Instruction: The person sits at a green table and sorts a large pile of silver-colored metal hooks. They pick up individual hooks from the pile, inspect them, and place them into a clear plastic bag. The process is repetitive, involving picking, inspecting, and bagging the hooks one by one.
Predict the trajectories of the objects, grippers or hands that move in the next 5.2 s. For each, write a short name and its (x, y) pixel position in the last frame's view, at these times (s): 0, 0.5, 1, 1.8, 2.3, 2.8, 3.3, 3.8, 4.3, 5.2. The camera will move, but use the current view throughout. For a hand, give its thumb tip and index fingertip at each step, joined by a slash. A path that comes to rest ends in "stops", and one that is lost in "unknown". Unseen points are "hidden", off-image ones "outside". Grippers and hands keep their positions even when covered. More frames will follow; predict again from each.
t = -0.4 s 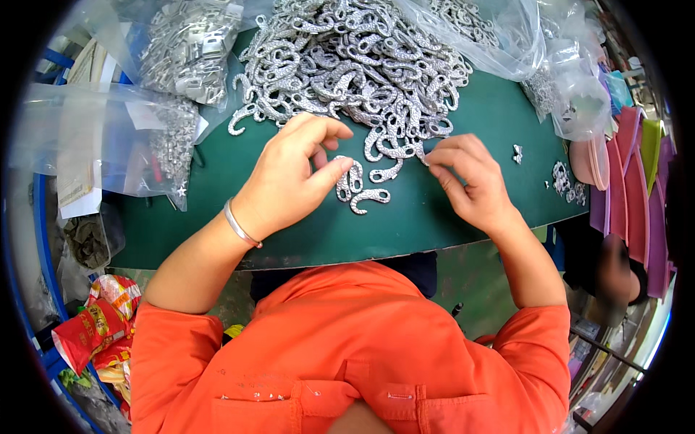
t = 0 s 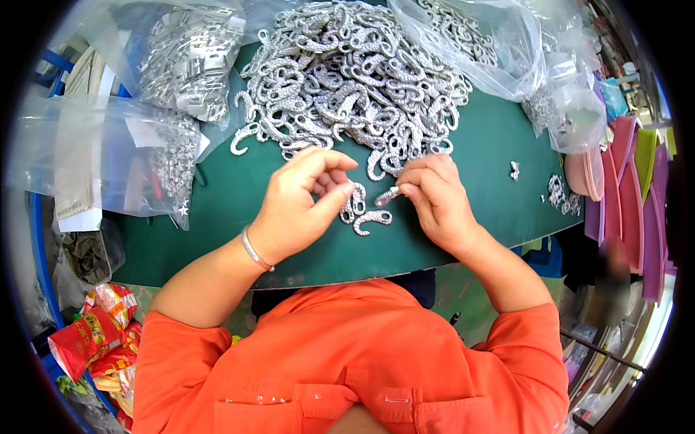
silver metal hook: (387, 196) (383, 196) (360, 203) (323, 188) (309, 188) (323, 188) (309, 186) hidden hidden hidden
silver metal hook: hidden hidden hidden (394, 178) (330, 170) hidden hidden hidden hidden hidden
silver metal hook: hidden hidden hidden hidden hidden (388, 185) (364, 175) (322, 179) hidden hidden
silver metal hook: hidden hidden hidden hidden hidden hidden (421, 171) (397, 170) (306, 181) hidden
silver metal hook: (358, 197) (358, 197) (358, 197) (358, 197) (358, 197) hidden hidden hidden (348, 189) (349, 172)
left hand: (349, 189)/(351, 168) (363, 199)/(369, 192) (352, 175)/(372, 189) (362, 189)/(365, 192) (306, 153)/(324, 170) (360, 190)/(368, 183) (347, 188)/(357, 173) (341, 189)/(345, 172) (304, 139)/(314, 145) (339, 162)/(344, 167)
right hand: (403, 188)/(403, 182) (407, 172)/(390, 173) (386, 209)/(381, 196) (411, 170)/(399, 177) (379, 185)/(391, 175) (410, 160)/(403, 172) (422, 158)/(421, 156) (414, 169)/(415, 169) (362, 201)/(369, 183) (369, 195)/(365, 182)

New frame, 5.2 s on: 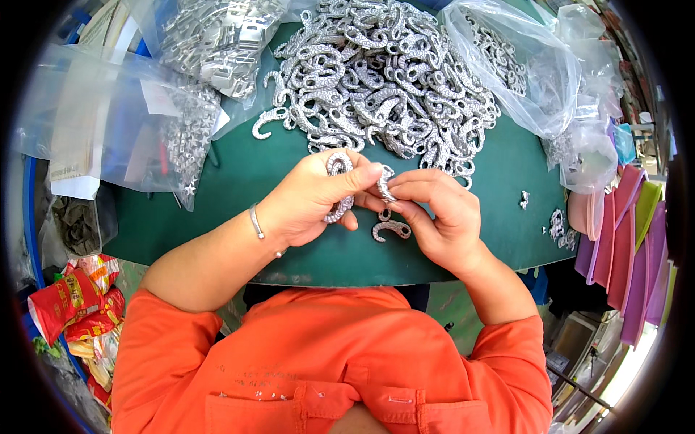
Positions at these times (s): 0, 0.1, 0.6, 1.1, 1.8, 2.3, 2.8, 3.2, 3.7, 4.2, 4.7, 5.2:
silver metal hook: (384, 182) (377, 174) (353, 188) hidden hidden hidden hidden hidden hidden hidden hidden hidden
bunch of silver hooks: (339, 187) (332, 188) (335, 199) (341, 212) (345, 206) (346, 200) (344, 204) (347, 203) (341, 189) (343, 193) (385, 201) hidden
silver metal hook: hidden hidden hidden hidden (391, 104) (383, 146) (358, 188) hidden hidden hidden hidden hidden
silver metal hook: hidden hidden hidden hidden hidden hidden (386, 119) (390, 132) (394, 147) (364, 160) hidden hidden
left hand: (371, 168)/(372, 174) (366, 168)/(366, 164) (355, 153)/(371, 162) (359, 165)/(375, 181) (363, 174)/(370, 181) (339, 139)/(380, 171) (347, 150)/(365, 177) (349, 143)/(377, 172) (362, 156)/(362, 163) (341, 145)/(370, 149) (308, 124)/(412, 177) (306, 123)/(359, 131)
right hand: (393, 206)/(394, 193) (391, 199)/(391, 188) (408, 172)/(420, 167) (412, 223)/(418, 216) (407, 113)/(408, 101) (412, 150)/(409, 140) (406, 121)/(400, 106) (416, 135)/(414, 130) (416, 145)/(413, 143) (376, 185)/(375, 167) (368, 204)/(358, 178) (459, 73)/(463, 58)

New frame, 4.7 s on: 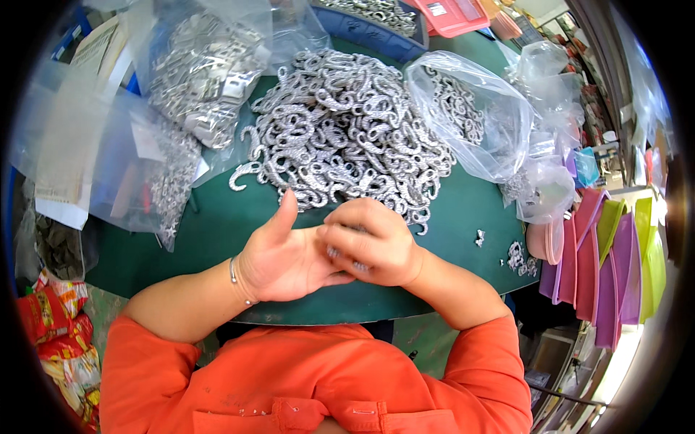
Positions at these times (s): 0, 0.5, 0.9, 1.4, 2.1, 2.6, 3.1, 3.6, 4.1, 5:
silver metal hook: hidden hidden (356, 194) (374, 215) (318, 249) (312, 247) hidden hidden hidden hidden
silver metal hook: hidden hidden hidden hidden hidden (350, 206) (315, 252) hidden hidden hidden
silver metal hook: hidden hidden hidden hidden hidden hidden (347, 201) (316, 258) hidden hidden
silver metal hook: hidden hidden hidden hidden hidden hidden hidden (374, 181) (338, 242) hidden
left hand: (282, 183)/(371, 228) (280, 179)/(325, 187) (292, 188)/(328, 199) (316, 206)/(337, 216) (327, 217)/(349, 229) (321, 208)/(343, 222) (327, 217)/(345, 240) (325, 215)/(344, 242) (316, 202)/(350, 231) (314, 210)/(336, 226)
right hand: (333, 252)/(324, 231) (417, 131)/(422, 117) (371, 204)/(377, 194) (394, 210)/(390, 204) (379, 226)/(373, 219) (376, 228)/(381, 222) (364, 210)/(364, 200) (377, 196)/(386, 183) (352, 216)/(342, 214) (398, 189)/(383, 189)

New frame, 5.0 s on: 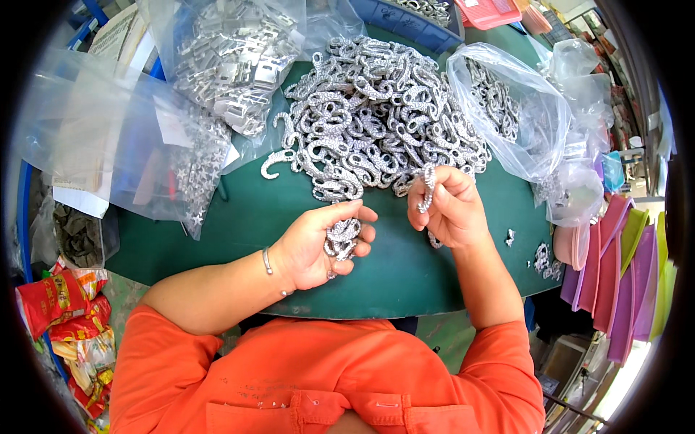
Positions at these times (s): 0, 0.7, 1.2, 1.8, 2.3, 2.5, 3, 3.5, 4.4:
bunch of silver hooks: (342, 239) (342, 239) (344, 241) (343, 239) (351, 242) (351, 242) (352, 242) (356, 247) (356, 216)
silver metal hook: (427, 187) (451, 160) (423, 160) (433, 169) hidden hidden hidden hidden hidden
silver metal hook: hidden hidden hidden hidden hidden hidden (345, 135) (372, 157) hidden
left hand: (349, 201)/(371, 218) (351, 202)/(370, 217) (354, 204)/(371, 218) (352, 198)/(372, 217) (358, 202)/(372, 216) (361, 205)/(373, 216) (363, 207)/(373, 216) (368, 211)/(379, 219) (377, 247)/(385, 222)
right hand: (438, 185)/(423, 183) (425, 173)/(420, 154) (417, 150)/(405, 148) (400, 166)/(400, 173) (355, 155)/(358, 146) (342, 156)/(352, 142) (350, 140)/(355, 128) (353, 137)/(354, 124) (352, 180)/(318, 184)

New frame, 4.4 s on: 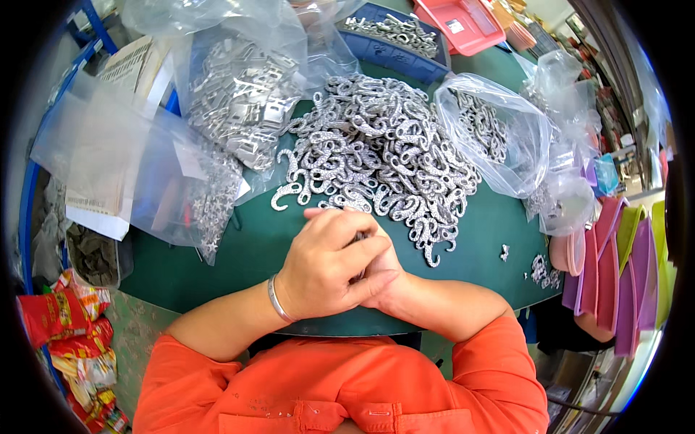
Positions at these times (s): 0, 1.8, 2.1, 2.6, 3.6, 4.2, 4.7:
silver metal hook: hidden (380, 239) (391, 242) (342, 250) (309, 224) (320, 228) hidden
silver metal hook: hidden hidden hidden hidden (364, 254) (345, 214) hidden
silver metal hook: hidden (378, 268) (378, 268) (378, 268) (378, 268) (375, 270) (353, 287)
left hand: (378, 267)/(384, 244) (350, 231)/(355, 215) (354, 234)/(363, 226) (345, 214)/(375, 232) (319, 192)/(334, 199) (329, 198)/(338, 201) (349, 226)/(341, 220)
right hand: (354, 209)/(324, 214) (399, 251)/(402, 237) (401, 250)/(404, 241) (400, 241)/(406, 229) (387, 252)/(381, 244) (371, 269)/(369, 253) (386, 228)/(383, 229)

